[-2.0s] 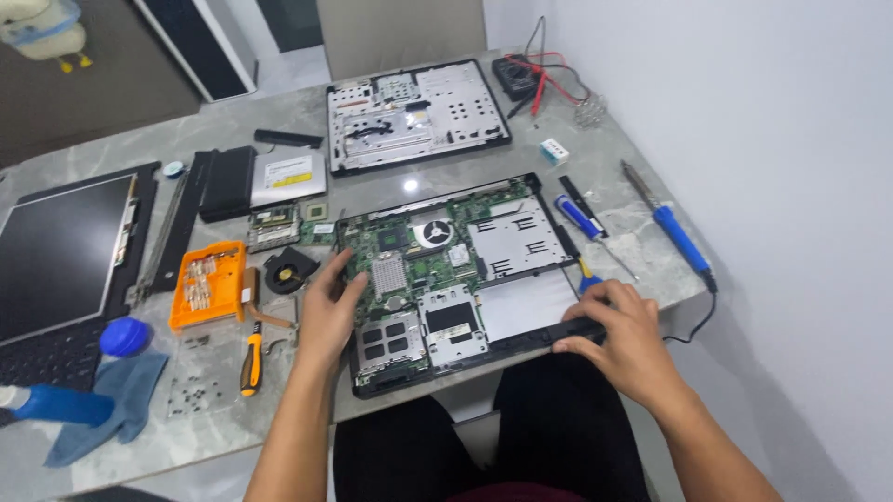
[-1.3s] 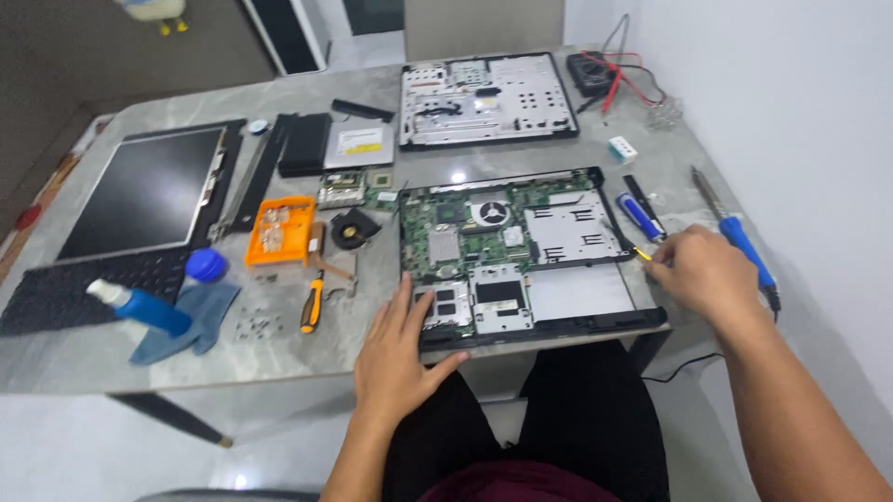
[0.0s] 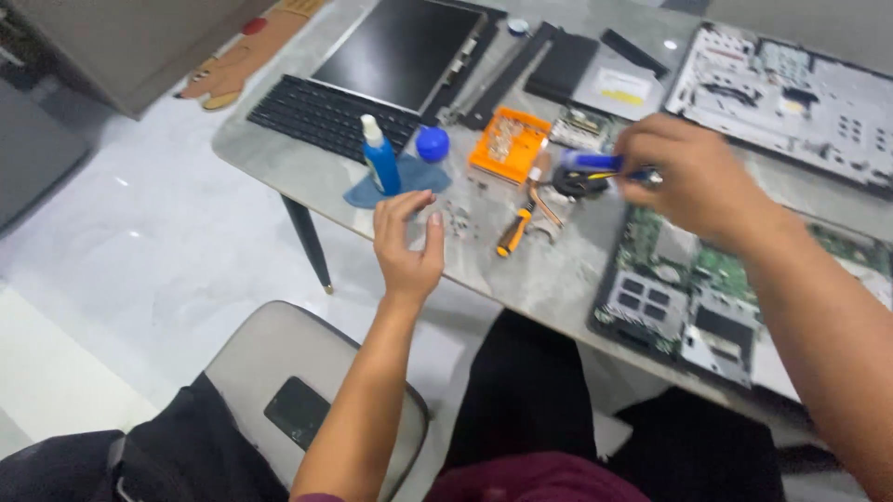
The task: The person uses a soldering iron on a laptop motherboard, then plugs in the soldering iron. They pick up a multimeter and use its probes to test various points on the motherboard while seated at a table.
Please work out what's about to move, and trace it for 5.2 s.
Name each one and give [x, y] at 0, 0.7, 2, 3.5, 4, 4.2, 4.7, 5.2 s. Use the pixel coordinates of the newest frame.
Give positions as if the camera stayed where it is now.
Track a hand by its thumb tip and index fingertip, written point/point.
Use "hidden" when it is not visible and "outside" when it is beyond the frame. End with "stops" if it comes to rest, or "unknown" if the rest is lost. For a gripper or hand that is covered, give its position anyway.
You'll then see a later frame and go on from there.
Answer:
blue screwdriver and small brush bunch: [597, 166] [432, 187] [443, 176] [437, 181] stops
left hand: [430, 214]/[429, 197] [434, 199]/[434, 183] [444, 197]/[446, 188] [615, 141]/[624, 119] [655, 151]/[660, 151] [652, 151]/[657, 154] [654, 154]/[659, 156] [664, 152]/[671, 148]
right hand: [618, 185]/[628, 178] [447, 174]/[443, 166] [638, 181]/[634, 175] [745, 172]/[738, 165] [711, 185]/[712, 183] stops

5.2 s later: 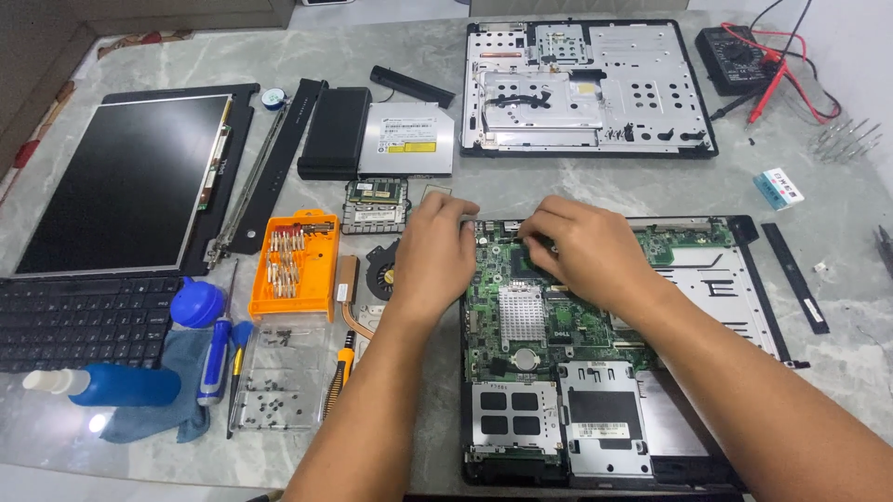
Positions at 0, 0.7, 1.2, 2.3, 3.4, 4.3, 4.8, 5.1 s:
thin piece of solder wire: hidden hidden hidden hidden hidden [556, 211] [549, 262] [548, 254]
left hand: [467, 223]/[474, 210] [461, 221]/[471, 205] [476, 232]/[482, 223] [476, 238]/[486, 229] [492, 242]/[505, 224] [495, 207]/[511, 204] [521, 225]/[523, 220] [526, 232]/[532, 220]
right hand: [531, 241]/[531, 240] [530, 244]/[531, 244] [527, 245]/[532, 242] [522, 249]/[527, 247] [529, 240]/[536, 238] [568, 203]/[561, 199] [532, 228]/[533, 219] [538, 220]/[541, 216]

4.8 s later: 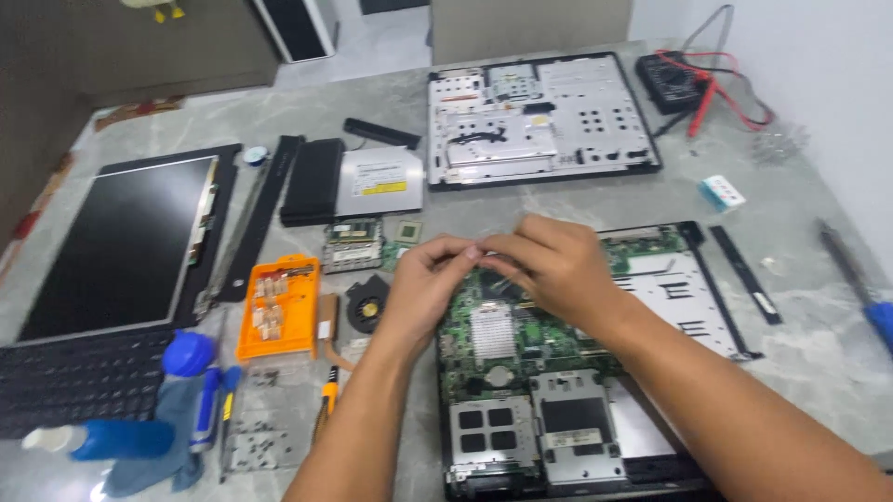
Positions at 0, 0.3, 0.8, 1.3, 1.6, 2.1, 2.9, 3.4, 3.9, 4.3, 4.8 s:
thin piece of solder wire: [502, 282] [499, 274] [587, 208] [586, 208] [596, 217] stops
black digital multimeter: [670, 79] [670, 79] [670, 79] [670, 79] [670, 79] [667, 80] outside outside outside [836, 291] [658, 303]
black multimeter probe: [670, 123] [670, 123] [670, 123] [670, 123] [670, 123] [670, 123] [746, 38] [890, 238] outside [794, 445] [659, 399]
left hand: [479, 250]/[482, 245] [483, 256]/[489, 245] [457, 247]/[457, 228] [463, 254]/[466, 241] [461, 249]/[468, 240] [441, 233]/[437, 239] [442, 238]/[437, 240] [449, 239]/[449, 238] [452, 252]/[452, 254] stops
right hand: [484, 252]/[483, 244] [490, 244]/[492, 241] [589, 212]/[589, 203] [599, 211]/[599, 206] [634, 160]/[650, 123] [656, 97]/[689, 52] outside unknown

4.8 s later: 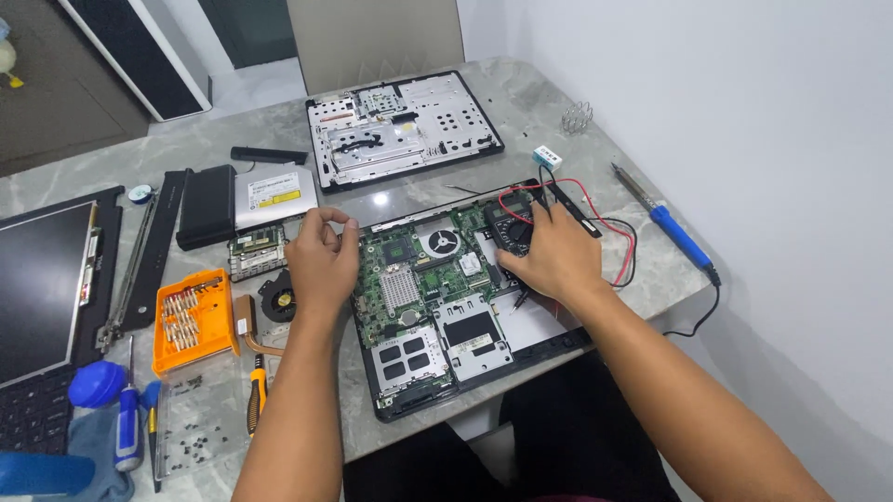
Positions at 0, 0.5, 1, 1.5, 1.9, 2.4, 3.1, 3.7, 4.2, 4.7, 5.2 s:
red multimeter probe: [519, 93] [519, 93] [561, 263] [555, 245] [475, 219] [422, 182] [403, 215] [399, 220] [396, 222] [383, 221] [378, 224]
black multimeter probe: [523, 297] [523, 297] [525, 303] [529, 295] [446, 236] [344, 208] [330, 220] [342, 224] stops
left hand: [349, 226]/[346, 224] [353, 225]/[352, 223] [391, 237]/[399, 233] [411, 243]/[415, 234] [437, 258]/[441, 245] [349, 223]/[351, 207] [339, 226]/[335, 216] [351, 229]/[343, 221] [354, 230]/[345, 222] stops
right hand: [490, 253]/[538, 206] [559, 249]/[553, 213] [544, 298]/[537, 289] [540, 277]/[545, 259] [434, 244]/[465, 216] [405, 173]/[396, 188] [391, 215]/[391, 206] [390, 224]/[387, 215] [390, 224]/[387, 215] [382, 227]/[386, 222] [382, 228]/[389, 225]

